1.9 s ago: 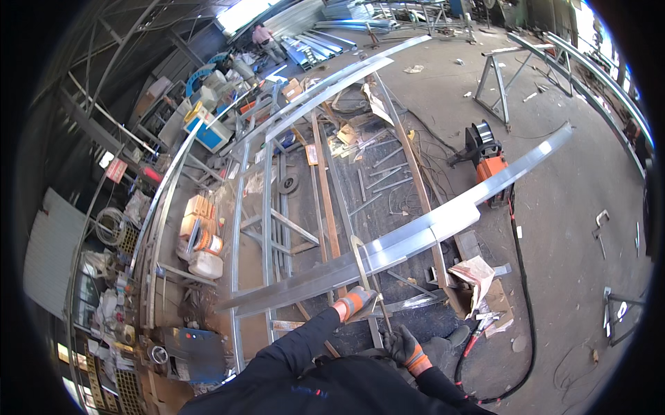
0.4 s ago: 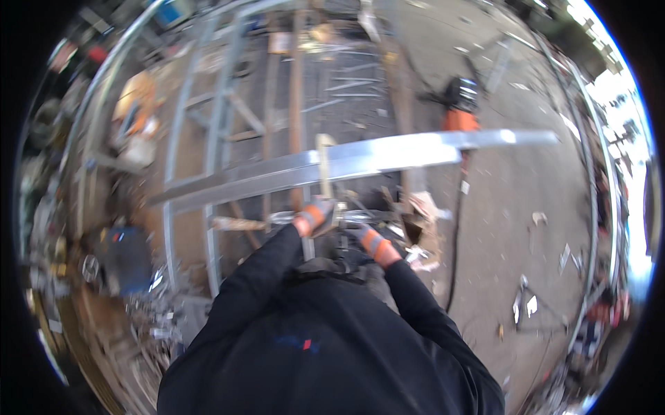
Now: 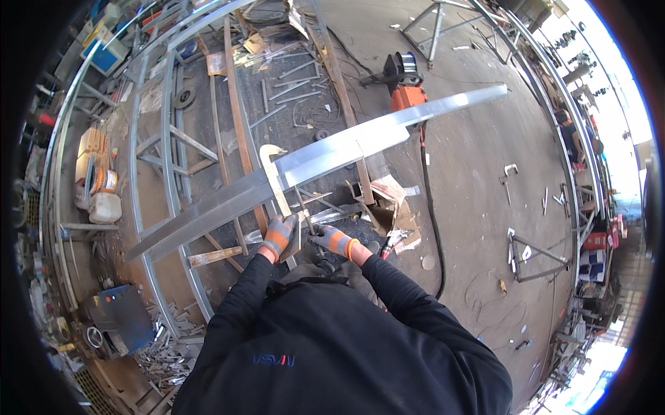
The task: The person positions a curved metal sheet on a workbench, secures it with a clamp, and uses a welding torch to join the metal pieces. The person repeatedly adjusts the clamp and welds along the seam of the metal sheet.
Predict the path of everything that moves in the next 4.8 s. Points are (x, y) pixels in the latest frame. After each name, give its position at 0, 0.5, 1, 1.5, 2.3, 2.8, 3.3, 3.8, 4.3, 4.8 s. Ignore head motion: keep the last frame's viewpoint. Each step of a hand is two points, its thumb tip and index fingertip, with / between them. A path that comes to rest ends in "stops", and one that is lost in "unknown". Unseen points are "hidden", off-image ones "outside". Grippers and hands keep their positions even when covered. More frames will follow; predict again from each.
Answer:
cream metal C-clamp: (277, 190) (384, 201) (431, 258) (505, 150) hidden hidden hidden hidden hidden (489, 158)
small square metal plate: (294, 239) (370, 272) (370, 254) (370, 236) (361, 257) (370, 254) (379, 252) (381, 253) (373, 257) (509, 213)
short flat metal strip: hidden (287, 209) (287, 209) (287, 209) hidden hidden (287, 204) (287, 197) (325, 269) (495, 219)
left hand: (295, 218)/(291, 217) (386, 249)/(377, 241) (364, 215)/(368, 223) (355, 225)/(360, 216) (310, 238)/(302, 236) (308, 215)/(297, 212) (317, 213)/(308, 209) (316, 214)/(307, 209) (338, 269)/(331, 257) (393, 241)/(392, 230)
right hand: (311, 238)/(314, 234) (409, 249)/(405, 249) (434, 257)/(434, 262) (492, 170)/(492, 165) (355, 260)/(356, 263) (348, 249)/(347, 250) (372, 259)/(370, 263) (372, 266)/(372, 262) (371, 260)/(367, 262) (504, 229)/(503, 228)

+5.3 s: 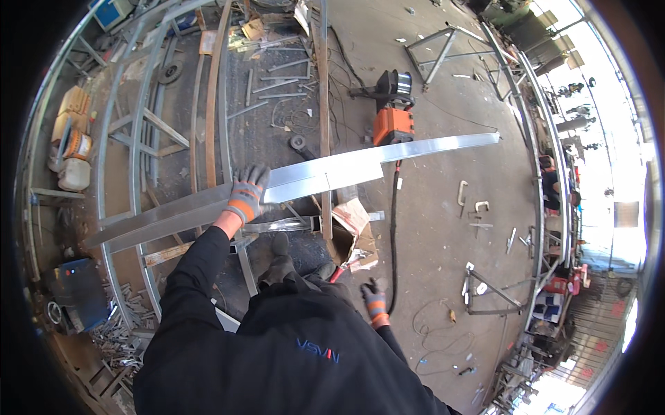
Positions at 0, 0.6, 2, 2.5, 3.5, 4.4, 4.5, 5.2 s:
shorter shiny metal tube: (247, 201) (255, 221) (257, 147) (272, 212) (281, 215) (288, 213) stops
handheld welding torch: (353, 258) hidden (359, 262) (390, 298) (375, 236) (356, 224) stops
left hand: (273, 204)/(264, 168) (283, 236)/(281, 202) (246, 197)/(241, 178) (298, 222)/(299, 194) (302, 222)/(311, 192) (307, 219)/(310, 192) stops
right hand: (363, 286)/(369, 279) (356, 308)/(362, 302) (338, 281)/(343, 283) (382, 321)/(395, 306) (361, 266)/(365, 248) (351, 256)/(353, 237) stops

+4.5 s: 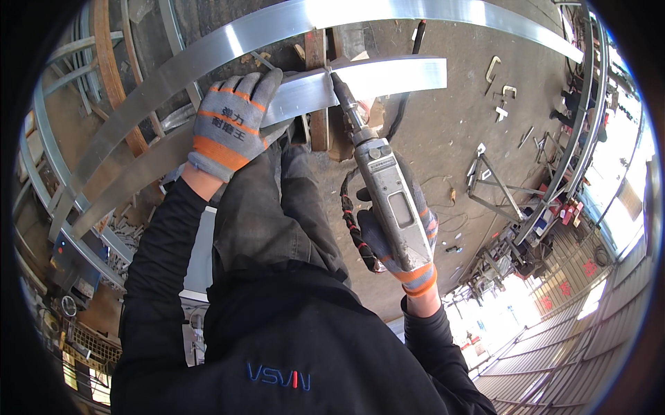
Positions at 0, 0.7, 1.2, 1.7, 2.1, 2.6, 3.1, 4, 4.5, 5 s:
left hand: (276, 121)/(277, 72) (280, 122)/(279, 72) (274, 123)/(277, 72) (274, 124)/(278, 71) (274, 123)/(277, 71) (274, 122)/(277, 70) (276, 122)/(277, 70) (277, 124)/(272, 75) (268, 107)/(263, 81) (250, 100)/(258, 80)
right hand: (363, 220)/(370, 187) (359, 219)/(368, 190) (365, 216)/(374, 187) (360, 229)/(370, 190) (363, 218)/(372, 181) (356, 221)/(369, 180) (364, 219)/(378, 183) (369, 236)/(379, 190) (365, 243)/(376, 194) (366, 252)/(380, 200)

